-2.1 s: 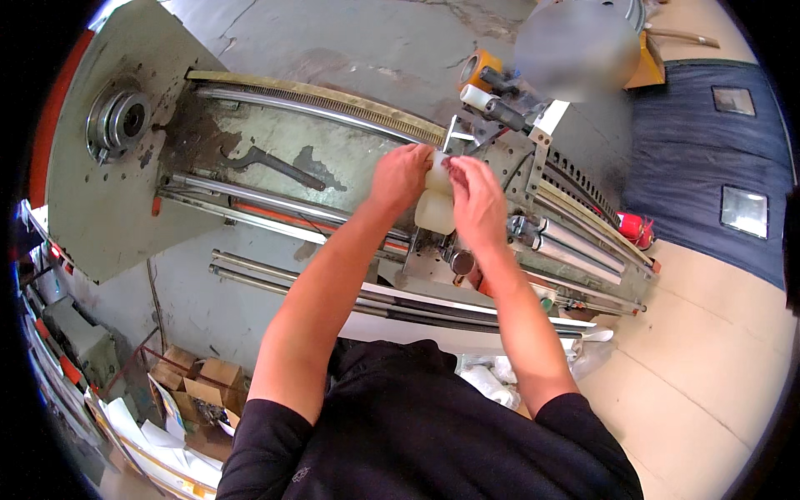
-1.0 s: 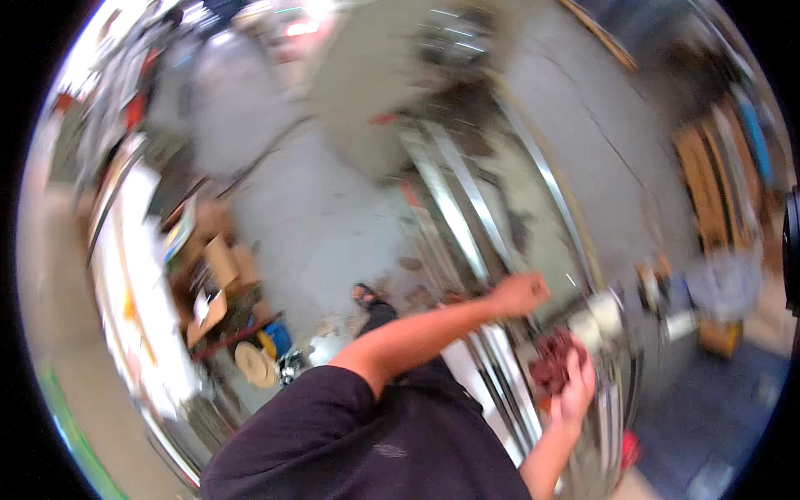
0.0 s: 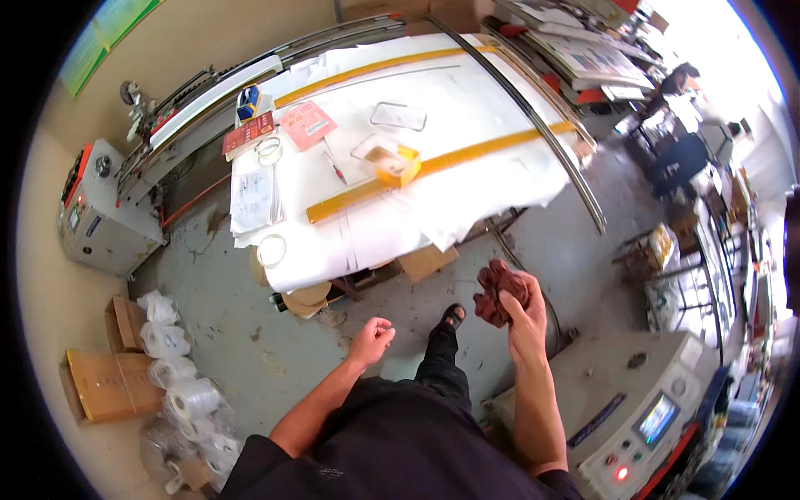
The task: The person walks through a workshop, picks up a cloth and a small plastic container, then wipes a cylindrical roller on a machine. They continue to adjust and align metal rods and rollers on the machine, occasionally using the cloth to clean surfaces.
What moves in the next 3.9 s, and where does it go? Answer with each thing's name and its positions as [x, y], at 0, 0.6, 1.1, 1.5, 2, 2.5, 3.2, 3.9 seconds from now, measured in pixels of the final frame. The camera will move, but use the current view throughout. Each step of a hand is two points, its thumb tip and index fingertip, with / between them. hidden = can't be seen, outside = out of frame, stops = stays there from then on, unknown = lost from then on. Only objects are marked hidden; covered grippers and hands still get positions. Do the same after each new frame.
dark red cloth: [498, 292] [388, 164] [391, 164] [391, 164] [391, 164] [391, 164] [393, 166] [613, 232]
clear plastic container: [386, 160] [386, 160] [386, 160] [386, 160] [386, 160] [391, 162] [391, 165] [616, 234]
clear plastic lid: [399, 116] [399, 116] [397, 121] [413, 84] [394, 161] [393, 166] [392, 171] [608, 237]
left hand: [393, 330]/[389, 326] [401, 258]/[396, 256] [364, 193]/[360, 188] [341, 141]/[341, 140] [362, 140]/[361, 144] [361, 148]/[359, 156] [360, 159]/[360, 162] [591, 262]/[618, 212]
right hand: [503, 292]/[509, 276] [397, 149]/[391, 133] [420, 139]/[416, 132] [437, 91]/[439, 91] [427, 151]/[428, 157] [419, 167]/[431, 158] [415, 174]/[434, 164] [618, 248]/[633, 249]

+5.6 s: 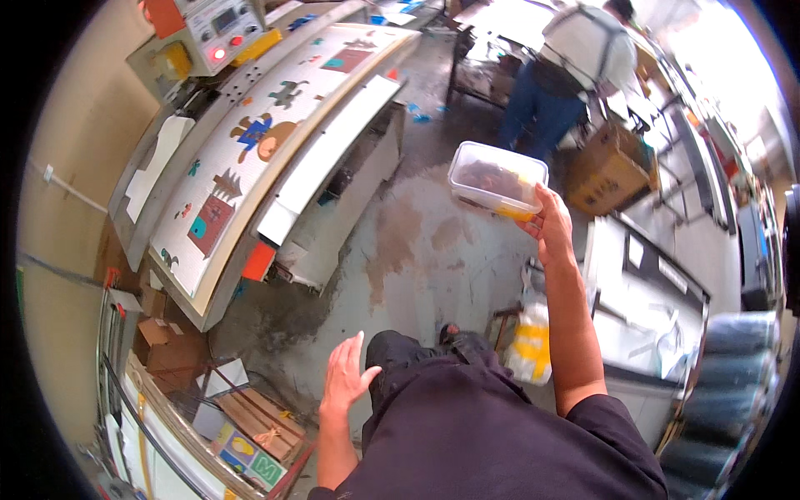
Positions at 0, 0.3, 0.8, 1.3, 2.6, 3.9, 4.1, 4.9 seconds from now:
dark red cloth: [494, 181] [415, 73] [311, 9] hidden hidden hidden hidden hidden
clear plastic container: [498, 184] [421, 72] [314, 7] [301, 26] hidden hidden hidden hidden
clear plastic lid: [499, 175] [420, 66] [313, 5] [299, 25] hidden hidden hidden hidden
left hand: [378, 369]/[361, 334] [357, 283]/[327, 249] [331, 221]/[303, 213] [347, 193]/[318, 199] outside outside outside outside
right hand: [541, 187]/[534, 189] [451, 58]/[450, 65] outside/[332, 1] [314, 10]/[311, 16] outside outside unknown

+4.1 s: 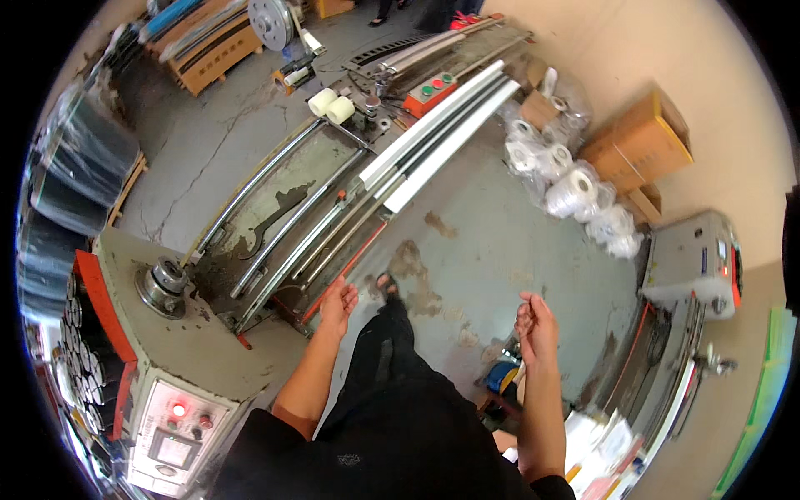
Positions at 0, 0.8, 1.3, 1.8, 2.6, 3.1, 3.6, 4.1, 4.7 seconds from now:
long metal rod with black sleeve: [398, 185] [416, 179] [426, 154] [365, 88] [359, 90] [354, 85] stops
left hand: [341, 278]/[346, 281] [337, 264]/[348, 260] [329, 241]/[341, 241] [268, 155]/[283, 161] [255, 168]/[265, 175] [263, 165]/[268, 161] [268, 158]/[275, 161] [270, 161]/[276, 164] [270, 163]/[274, 168]
right hand: [537, 297]/[524, 296] [471, 126]/[471, 133] [479, 115]/[478, 119] [435, 48]/[438, 54] [413, 56]/[422, 64] [363, 92]/[351, 79] [352, 99]/[345, 94] [350, 101]/[346, 101] [351, 96]/[344, 91]

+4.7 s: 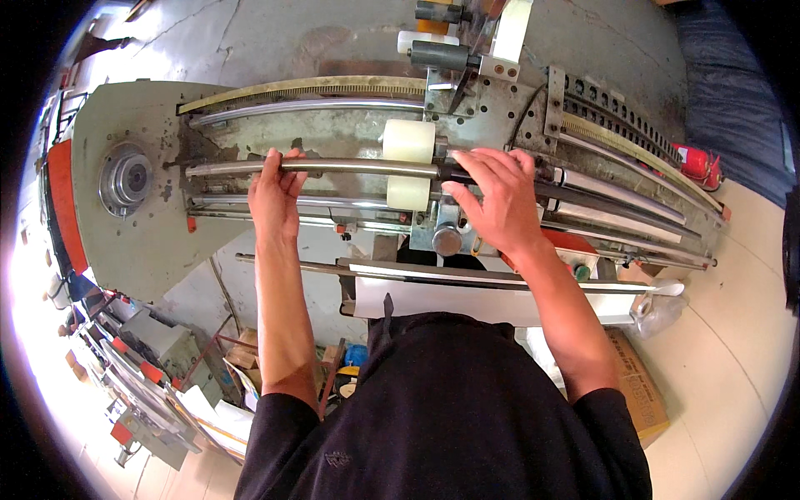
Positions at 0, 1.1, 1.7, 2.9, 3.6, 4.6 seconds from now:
left hand: [272, 153]/[279, 155] [367, 148]/[375, 146] [357, 157]/[348, 162] [408, 78]/[396, 62] [419, 112]/[419, 114] [432, 114]/[432, 113]
right hand: [448, 187]/[459, 159] [473, 195]/[476, 167] [464, 187]/[476, 154] [471, 189]/[475, 151] [456, 137]/[459, 110] [450, 71]/[453, 38]

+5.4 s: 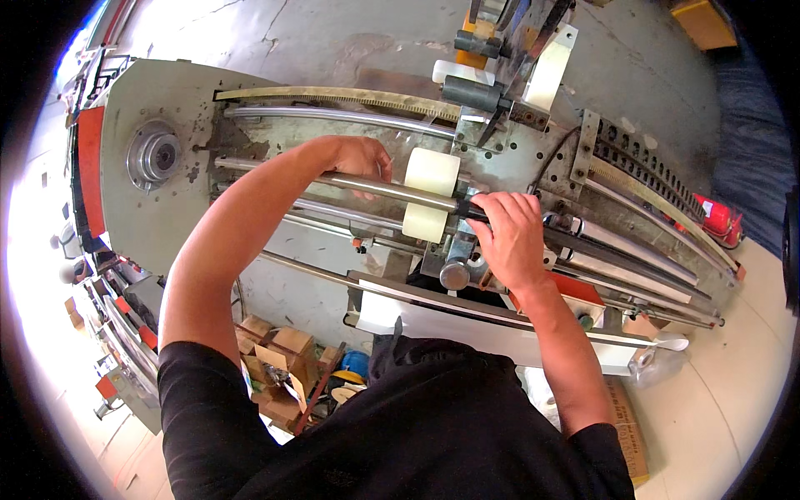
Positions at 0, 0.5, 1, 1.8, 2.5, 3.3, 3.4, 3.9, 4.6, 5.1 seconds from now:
long metal rod with black sleeve: [480, 212] [475, 243] [473, 246] [475, 230] [477, 234] [477, 238] [475, 237] [470, 235] [461, 225] [476, 213]
clear tape strip: [440, 125] [441, 124] [441, 125] [447, 133] [449, 136] stops
left hand: [376, 197]/[382, 191] [406, 220]/[409, 216] [404, 197]/[393, 179] [427, 244]/[406, 216] [405, 233]/[405, 209] [398, 237]/[418, 170] [395, 234]/[412, 177] [401, 219]/[413, 199] [372, 215]/[371, 196] [367, 191]/[374, 176]
right hand: [472, 223]/[477, 203] [467, 256]/[470, 233] [466, 257]/[470, 236] [469, 241]/[474, 220] [467, 243]/[475, 221] [473, 246]/[477, 227] [474, 245]/[477, 225] [418, 232]/[435, 216] [413, 225]/[432, 203] [513, 230]/[517, 212]

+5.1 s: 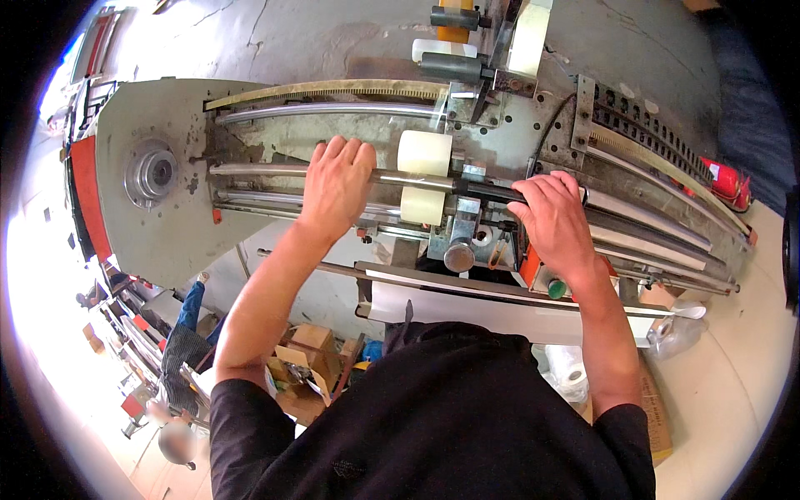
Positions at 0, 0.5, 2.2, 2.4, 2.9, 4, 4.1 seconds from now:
long metal rod with black sleeve: [475, 190] [481, 188] [465, 179] [510, 160] [483, 141] [485, 135] [488, 134]
left hand: [363, 179]/[368, 162] [348, 156]/[349, 168] [371, 157]/[382, 173] [402, 140]/[403, 151] [383, 131]/[390, 151] [374, 130]/[382, 148] [377, 128]/[384, 147]
right hand: [516, 205]/[518, 185] [516, 207]/[529, 174] [715, 246]/[706, 242] [715, 252]/[717, 253] [702, 241]/[706, 253] [711, 249]/[696, 245] [711, 250]/[697, 246]

